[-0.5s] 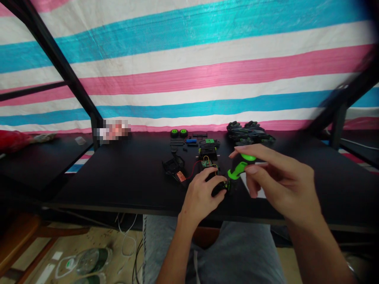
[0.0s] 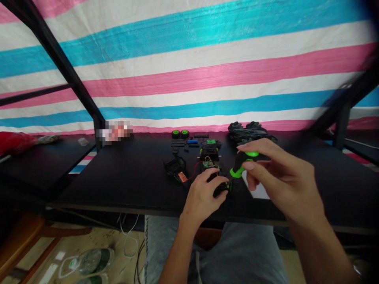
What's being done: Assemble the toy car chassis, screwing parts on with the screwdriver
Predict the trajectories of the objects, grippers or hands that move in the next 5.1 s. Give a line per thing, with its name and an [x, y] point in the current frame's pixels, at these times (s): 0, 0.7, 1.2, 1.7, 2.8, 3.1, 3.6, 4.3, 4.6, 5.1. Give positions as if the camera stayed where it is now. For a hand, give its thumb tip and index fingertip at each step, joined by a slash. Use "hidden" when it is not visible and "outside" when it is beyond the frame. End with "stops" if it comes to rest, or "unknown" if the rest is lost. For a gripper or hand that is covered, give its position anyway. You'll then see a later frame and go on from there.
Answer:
green and black screwdriver: [240, 165] [243, 164] [244, 164] [247, 164] [245, 165] [248, 165] [246, 164] [249, 166] [250, 167] [246, 164]
right hand: [239, 165]/[235, 152] [244, 163]/[240, 152] [245, 165]/[244, 150] [250, 163]/[247, 148] [252, 164]/[243, 153] [248, 164]/[246, 152] [254, 162]/[242, 146] [258, 165]/[244, 144] [247, 166]/[243, 151] [250, 160]/[238, 146]

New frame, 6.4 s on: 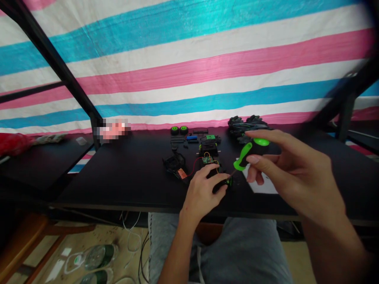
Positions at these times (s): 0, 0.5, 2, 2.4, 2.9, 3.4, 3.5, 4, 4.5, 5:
right hand: [244, 159]/[244, 137] [243, 157]/[245, 137] [252, 155]/[249, 138] [241, 157]/[230, 144] [246, 157]/[235, 143] [257, 159]/[242, 151] [255, 162]/[245, 154] [256, 157]/[247, 145] [254, 159]/[248, 150] [255, 157]/[249, 142]

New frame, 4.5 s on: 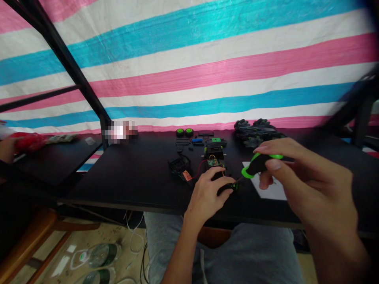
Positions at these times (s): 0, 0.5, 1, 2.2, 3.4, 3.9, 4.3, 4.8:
green and black screwdriver: [254, 166] [255, 164] [254, 163] [251, 159] [259, 160] [257, 160] [257, 163] [258, 163]
right hand: [263, 163]/[257, 154] [264, 161]/[258, 146] [264, 158]/[255, 141] [257, 156]/[243, 141] [272, 154]/[263, 136] [266, 158]/[263, 138] [259, 167]/[259, 150] [266, 165]/[263, 143]

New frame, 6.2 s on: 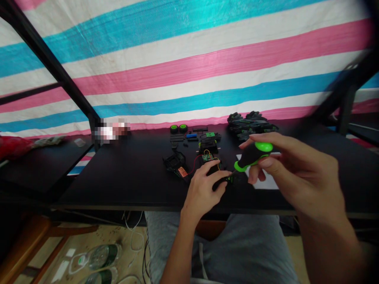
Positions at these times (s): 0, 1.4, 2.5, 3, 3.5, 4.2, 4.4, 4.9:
green and black screwdriver: [248, 159] hidden [372, 173] [361, 171] [350, 169] [262, 169] [256, 168] [240, 160]
left hand: [224, 182]/[231, 175] [225, 179]/[231, 172] [254, 171]/[255, 171] [252, 171]/[255, 169] [207, 167]/[207, 171] [198, 174]/[204, 181] [202, 179]/[200, 170] [213, 184]/[209, 172]

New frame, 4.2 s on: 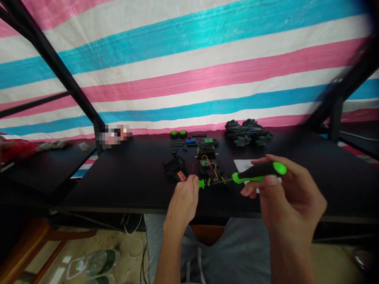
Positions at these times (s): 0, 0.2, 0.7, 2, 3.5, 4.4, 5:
green and black screwdriver: [252, 174] [247, 173] [233, 166] [224, 162] [225, 162] [223, 159] [221, 162]
left hand: [197, 178]/[203, 185] [200, 182]/[199, 174] [211, 188]/[207, 177] [203, 187]/[202, 178] [209, 186]/[211, 175] [209, 185]/[214, 178] [209, 185]/[214, 178]
right hand: [259, 174]/[267, 158] [254, 174]/[261, 156] [237, 164]/[238, 147] [219, 162]/[217, 145] [223, 164]/[222, 144] [222, 161]/[217, 145] [224, 161]/[213, 144]

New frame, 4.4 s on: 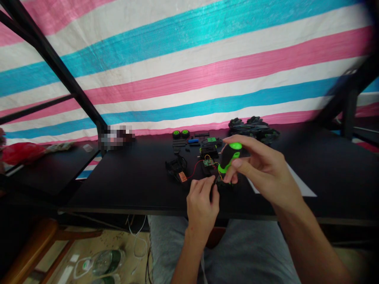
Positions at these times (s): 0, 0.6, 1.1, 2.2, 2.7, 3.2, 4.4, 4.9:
right hand: [226, 161]/[220, 144] [228, 161]/[216, 143] [225, 160]/[220, 145] [232, 156]/[221, 148] [228, 157]/[222, 145] [231, 158]/[221, 145] [234, 154]/[224, 142] [230, 157]/[224, 147]

